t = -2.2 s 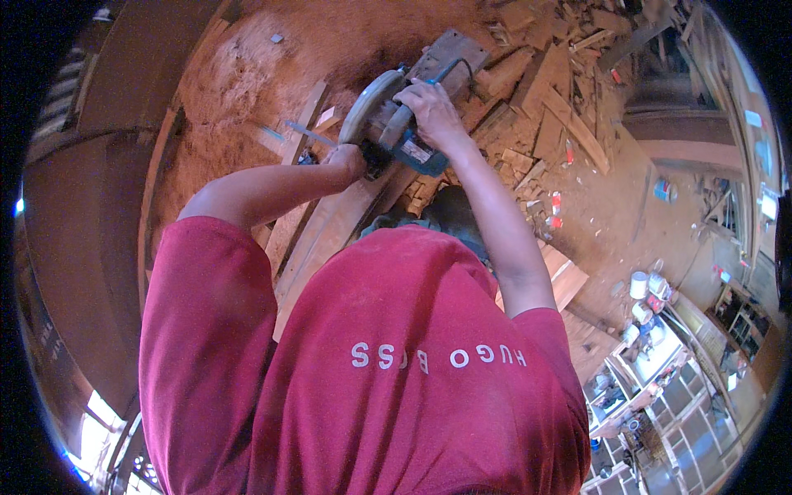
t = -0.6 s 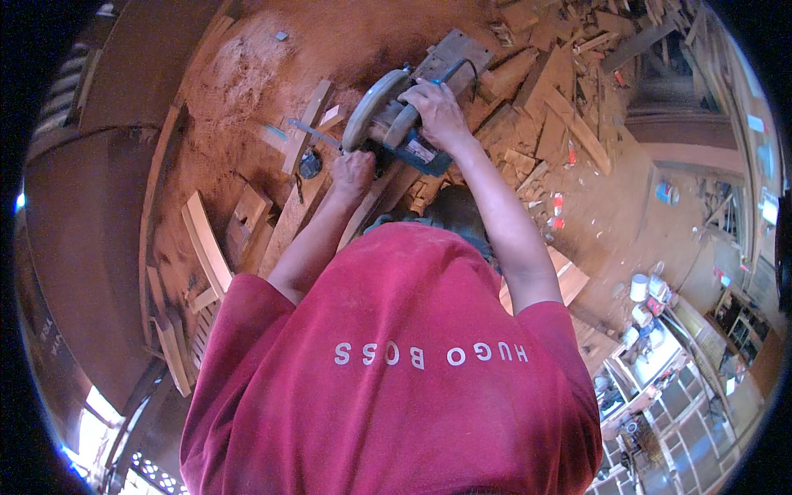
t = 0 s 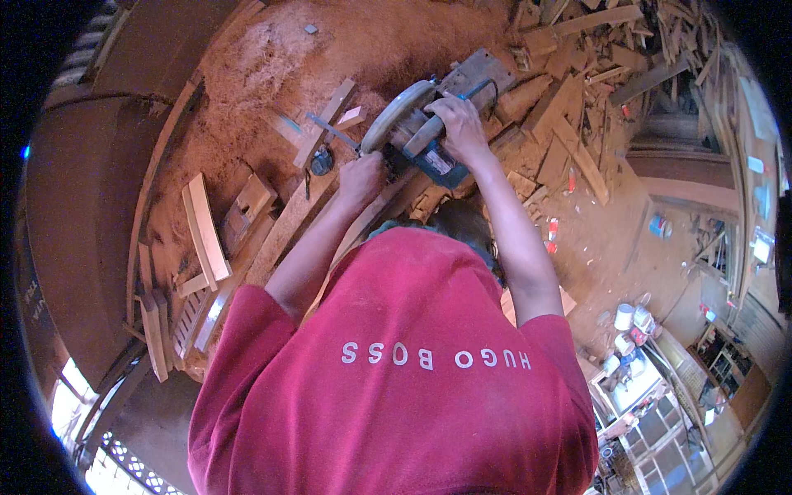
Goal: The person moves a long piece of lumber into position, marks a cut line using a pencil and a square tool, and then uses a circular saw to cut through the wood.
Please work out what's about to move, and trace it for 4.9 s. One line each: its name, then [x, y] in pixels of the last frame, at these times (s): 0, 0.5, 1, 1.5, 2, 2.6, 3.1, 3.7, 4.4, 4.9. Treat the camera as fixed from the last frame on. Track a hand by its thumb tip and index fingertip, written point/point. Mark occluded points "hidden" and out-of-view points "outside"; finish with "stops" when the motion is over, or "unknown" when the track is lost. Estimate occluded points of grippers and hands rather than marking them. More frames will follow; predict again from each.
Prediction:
blue and silver Makita circular saw: [415, 134] [409, 134] [415, 135] [414, 136] [416, 137] [418, 137] [419, 138] [417, 137] [382, 143] [382, 150]
left hand: [379, 164]/[374, 170] [297, 151]/[290, 142] [331, 109]/[322, 117] [341, 114]/[329, 115] [351, 126]/[336, 124] [349, 124]/[335, 123] [358, 130]/[341, 129] [357, 138]/[349, 134] [394, 186]/[372, 184] [392, 192]/[375, 194]
right hand: [446, 128]/[429, 107] [450, 127]/[434, 109] [454, 127]/[437, 111] [451, 126]/[437, 111] [452, 132]/[440, 114] [455, 137]/[446, 120] [458, 137]/[445, 117] [454, 130]/[440, 114] [513, 146]/[499, 125] [546, 124]/[534, 112]

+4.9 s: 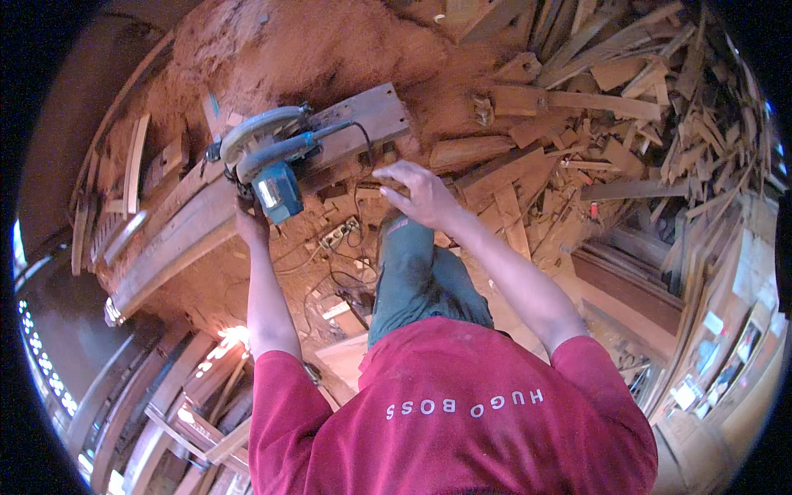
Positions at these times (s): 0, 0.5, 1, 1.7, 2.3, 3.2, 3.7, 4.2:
blue and silver Makita circular saw: [265, 158] [265, 163] [273, 197] [276, 204] [286, 190] [302, 136] [445, 103] [433, 110]
wood chisel: hidden hidden hidden [412, 162] [285, 27] [308, 26] stops
left hand: [256, 201]/[242, 197] [254, 207]/[246, 204] [254, 225]/[244, 216] [257, 225]/[247, 219] [258, 218]/[249, 211] [290, 204]/[283, 202] [394, 156]/[393, 160] [385, 149]/[393, 157]
right hand: [384, 193]/[377, 175] [289, 169]/[272, 143] [333, 135]/[330, 121] [418, 168]/[420, 166] [326, 25]/[328, 13] [321, 165]/[299, 152] [479, 117]/[448, 95] [477, 118]/[426, 90]

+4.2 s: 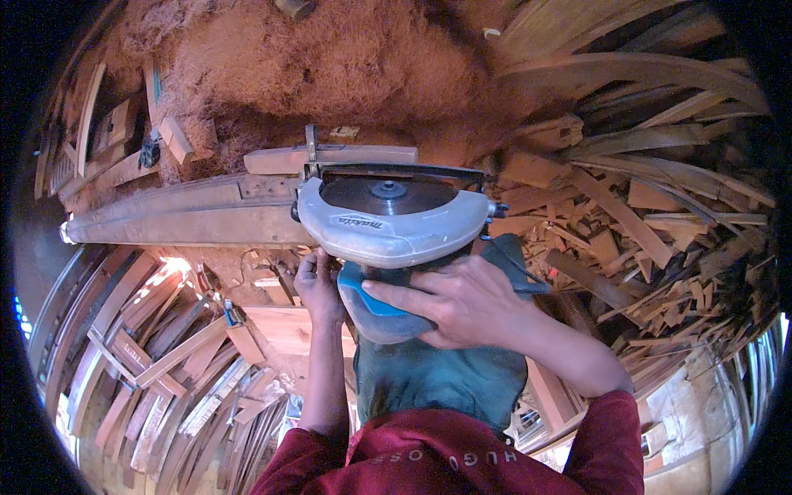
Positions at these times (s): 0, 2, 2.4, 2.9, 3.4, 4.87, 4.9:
blue and silver Makita circular saw: [391, 241] [395, 250] [405, 237] stops
left hand: [323, 247]/[331, 254] [323, 255]/[330, 255] [325, 253]/[330, 268] [326, 253]/[331, 264] [328, 254]/[332, 261] [332, 263]/[324, 255] [332, 262]/[324, 254]
right hand: [423, 327]/[370, 286] [429, 319]/[373, 288] [447, 307]/[395, 267] [444, 311]/[389, 261] [451, 312]/[394, 260] [449, 309]/[388, 265] [449, 310]/[388, 265]

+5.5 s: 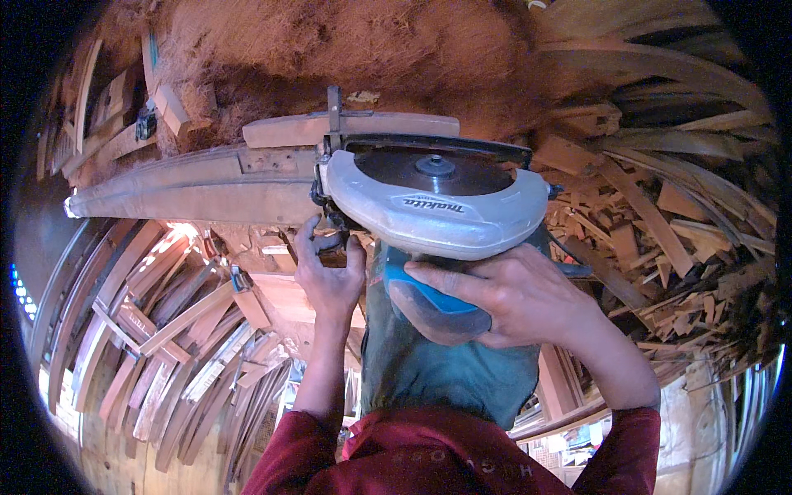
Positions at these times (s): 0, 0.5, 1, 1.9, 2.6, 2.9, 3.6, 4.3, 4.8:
blue and silver Makita circular saw: [433, 225] [431, 222] [431, 227] [425, 216] [436, 241] [446, 337] [466, 361] [434, 250] [439, 211]
left hand: [351, 234]/[322, 219] [336, 242]/[342, 210] [350, 227]/[331, 228] [345, 225]/[330, 220] [338, 241]/[346, 241] [345, 279]/[370, 302] [374, 316]/[377, 341] [334, 204]/[314, 217] [341, 165]/[299, 210]
right hand: [473, 321]/[415, 268] [466, 317]/[412, 265] [470, 317]/[414, 262] [467, 319]/[410, 265] [465, 354]/[404, 306] [469, 431]/[414, 411] [493, 433]/[445, 427] [488, 317]/[471, 277] [493, 286]/[471, 252]

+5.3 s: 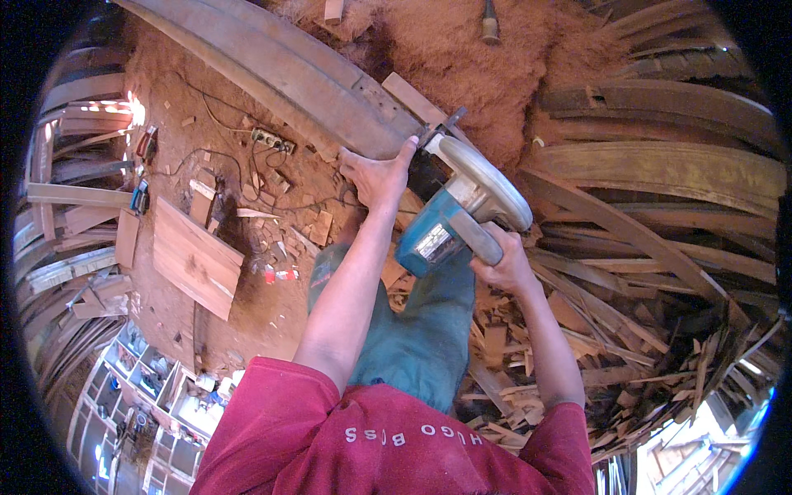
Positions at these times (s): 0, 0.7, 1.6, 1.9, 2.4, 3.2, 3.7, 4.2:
blue and silver Makita circular saw: [459, 199] [455, 196] [440, 180] [437, 177] [433, 171] [416, 157] [404, 147] [392, 133]
left hand: [412, 144]/[336, 151] [408, 139]/[329, 144] [392, 123]/[313, 127] [388, 119]/[307, 124] [381, 114]/[305, 120] [367, 98]/[290, 105] [355, 88]/[278, 99] [342, 78]/[268, 91]
right hand: [472, 262]/[475, 235] [473, 255]/[475, 240] [457, 238]/[460, 221] [453, 235]/[456, 216] [443, 232]/[448, 208] [429, 214]/[434, 193] [413, 199]/[419, 179] [400, 183]/[405, 162]

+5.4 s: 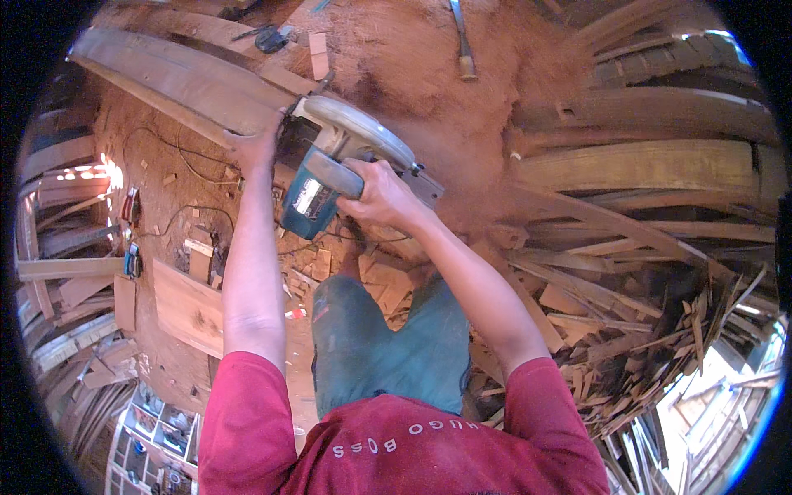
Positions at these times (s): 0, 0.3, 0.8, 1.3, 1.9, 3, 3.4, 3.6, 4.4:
blue and silver Makita circular saw: [337, 156] [339, 154] [332, 154] [330, 151] [320, 151] [337, 156] [327, 156] [328, 155] [331, 150]
left hand: [280, 111]/[225, 127] [278, 113]/[221, 130] [271, 111]/[219, 128] [272, 110]/[220, 123] [261, 109]/[210, 125] [439, 249]/[424, 230] [422, 307]/[415, 295] [309, 295]/[303, 287] [239, 274]/[239, 268]
right hand: [343, 199]/[346, 177] [341, 200]/[343, 179] [338, 199]/[341, 178] [337, 197]/[342, 178] [331, 196]/[336, 176] [338, 192]/[332, 149] [340, 190]/[335, 148] [347, 188]/[345, 146] [353, 187]/[349, 144]

